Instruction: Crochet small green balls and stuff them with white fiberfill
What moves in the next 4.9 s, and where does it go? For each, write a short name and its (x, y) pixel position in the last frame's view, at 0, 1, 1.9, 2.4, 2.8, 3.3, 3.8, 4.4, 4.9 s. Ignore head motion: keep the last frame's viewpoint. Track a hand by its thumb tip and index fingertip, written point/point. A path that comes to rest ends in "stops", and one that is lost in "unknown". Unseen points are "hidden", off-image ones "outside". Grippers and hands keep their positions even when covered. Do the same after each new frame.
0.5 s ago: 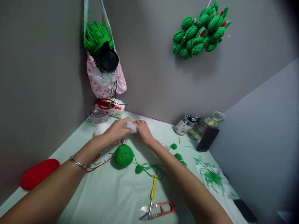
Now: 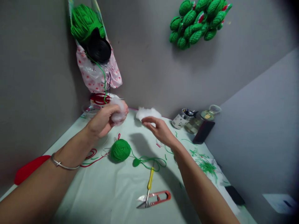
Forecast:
small green crochet piece: (136, 162) (158, 142) (159, 147) (166, 136) (160, 141) (154, 146) (156, 147) (159, 149) (171, 142)
small tuft of white fiberfill: (118, 110) (149, 141) (148, 136) (157, 139) (160, 150) (153, 147) (159, 151) (148, 127) (159, 142)
left hand: (126, 111)/(124, 112) (165, 145)/(161, 145) (149, 124)/(157, 122) (163, 141)/(159, 131) (164, 155)/(163, 148) (155, 147)/(153, 145) (165, 144)/(161, 147) (150, 128)/(149, 133) (151, 140)/(160, 141)
right hand: (144, 123)/(141, 121) (168, 156)/(164, 163) (169, 149)/(167, 161) (176, 140)/(173, 149) (167, 147)/(170, 156) (165, 158)/(160, 160) (165, 151)/(170, 157) (168, 149)/(170, 160) (174, 144)/(181, 158)

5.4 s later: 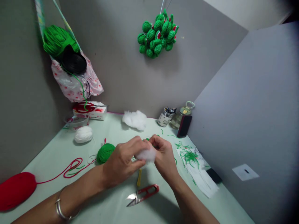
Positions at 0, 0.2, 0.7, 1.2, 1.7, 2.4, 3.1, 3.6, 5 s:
small green crochet piece: (149, 137) (148, 137) hidden hidden hidden hidden (145, 140) (139, 144) (143, 142)
small tuft of white fiberfill: (147, 154) (136, 138) (137, 145) (134, 144) (141, 145) (137, 150) (143, 155) (136, 157) (138, 152)
left hand: (142, 155)/(148, 152) (137, 135)/(137, 135) (136, 146)/(141, 142) (138, 142)/(135, 140) (140, 134)/(142, 143) (140, 145)/(137, 141) (146, 144)/(139, 144) (142, 143)/(136, 142) (142, 138)/(137, 144)
right hand: (146, 141)/(152, 150) (147, 135)/(152, 144) (148, 144)/(144, 150) (136, 143)/(140, 152) (148, 142)/(152, 148) (141, 148)/(142, 153) (147, 145)/(152, 151) (143, 152)/(145, 156) (142, 146)/(148, 152)

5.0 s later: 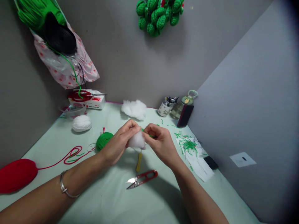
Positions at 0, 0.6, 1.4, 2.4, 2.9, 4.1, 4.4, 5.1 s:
small tuft of white fiberfill: (137, 140) (134, 141) (132, 133) (140, 136) (132, 134) (131, 135) (138, 139) (135, 138)
left hand: (141, 126)/(136, 132) (139, 132)/(132, 130) (139, 131)/(133, 129) (143, 128)/(138, 132) (141, 134)/(133, 134) (141, 130)/(133, 130) stops
right hand: (142, 134)/(147, 140) (141, 142)/(142, 144) (139, 137)/(140, 144) (144, 132)/(148, 138) (141, 138)/(144, 147) (139, 138)/(143, 147) (142, 133)/(146, 140) (142, 135)/(145, 142)

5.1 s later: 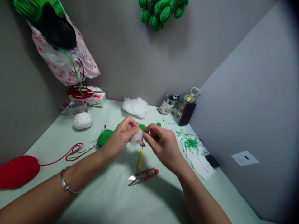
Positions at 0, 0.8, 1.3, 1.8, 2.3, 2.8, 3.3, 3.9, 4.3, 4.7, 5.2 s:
small green crochet piece: (142, 128) (141, 129) (145, 128) (139, 125) (141, 128) (143, 132) (142, 128) (146, 123) (143, 127) (142, 125) (138, 127)
small tuft of white fiberfill: (137, 136) (135, 135) (141, 137) (133, 132) (137, 136) (136, 134) (134, 131) (142, 131) (140, 134) (139, 133) (137, 135)
left hand: (142, 127)/(136, 129) (142, 128)/(137, 129) (147, 131)/(139, 132) (142, 125)/(135, 125) (142, 128)/(136, 129) (145, 130)/(138, 130) (143, 127)/(136, 126) (144, 121)/(141, 126) (143, 129)/(139, 124) (145, 127)/(137, 128) (144, 128)/(137, 124)
right hand: (144, 133)/(147, 140) (142, 136)/(144, 140) (147, 131)/(150, 140) (148, 131)/(150, 139) (145, 134)/(146, 139) (142, 133)/(144, 143) (155, 132)/(159, 139) (147, 127)/(151, 136) (145, 130)/(147, 139) (144, 131)/(150, 138) (143, 134)/(144, 141)

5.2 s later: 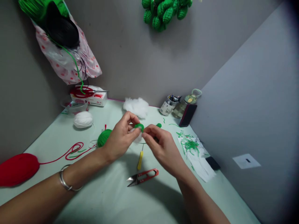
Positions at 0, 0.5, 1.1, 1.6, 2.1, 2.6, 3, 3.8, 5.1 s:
small green crochet piece: (139, 127) (147, 126) (143, 128) (143, 128) (143, 127) (141, 127) (144, 126) (141, 129) (139, 128)
small tuft of white fiberfill: (137, 135) (143, 134) (137, 135) (142, 136) (142, 134) (142, 136) (142, 131) (138, 136) (136, 131)
left hand: (145, 128)/(138, 124) (147, 128)/(144, 126) (143, 126)/(137, 127) (147, 129)/(138, 127) (144, 123)/(140, 126) (145, 130)/(138, 126) (147, 128)/(141, 124) (142, 128)/(141, 128) (143, 129)/(140, 127)
right hand: (144, 134)/(145, 141) (148, 130)/(152, 139) (143, 133)/(146, 140) (145, 133)/(147, 143) (145, 131)/(151, 140) (145, 132)/(148, 142) (144, 131)/(151, 140) (152, 131)/(157, 141) (140, 134)/(141, 145)

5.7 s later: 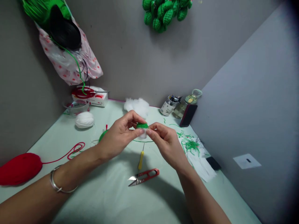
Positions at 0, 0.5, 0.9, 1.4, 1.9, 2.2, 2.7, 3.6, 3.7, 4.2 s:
small tuft of white fiberfill: (143, 133) (143, 132) (137, 133) (136, 134) (137, 131) (140, 133) (138, 132) (136, 130) (136, 130) (143, 127)
left hand: (146, 129)/(144, 124) (146, 125)/(141, 123) (143, 128)/(138, 126) (141, 127)/(137, 126) (141, 124)/(138, 122) (144, 127)/(140, 126) (146, 129)/(140, 127) (143, 130)/(138, 128) (142, 130)/(138, 127) (147, 127)/(142, 129)
right hand: (144, 129)/(147, 140) (144, 128)/(148, 138) (141, 137)/(141, 144) (149, 128)/(151, 137) (147, 131)/(149, 125) (142, 131)/(148, 141) (144, 134)/(144, 143) (142, 135)/(145, 145) (141, 136)/(144, 146) (145, 130)/(148, 139)

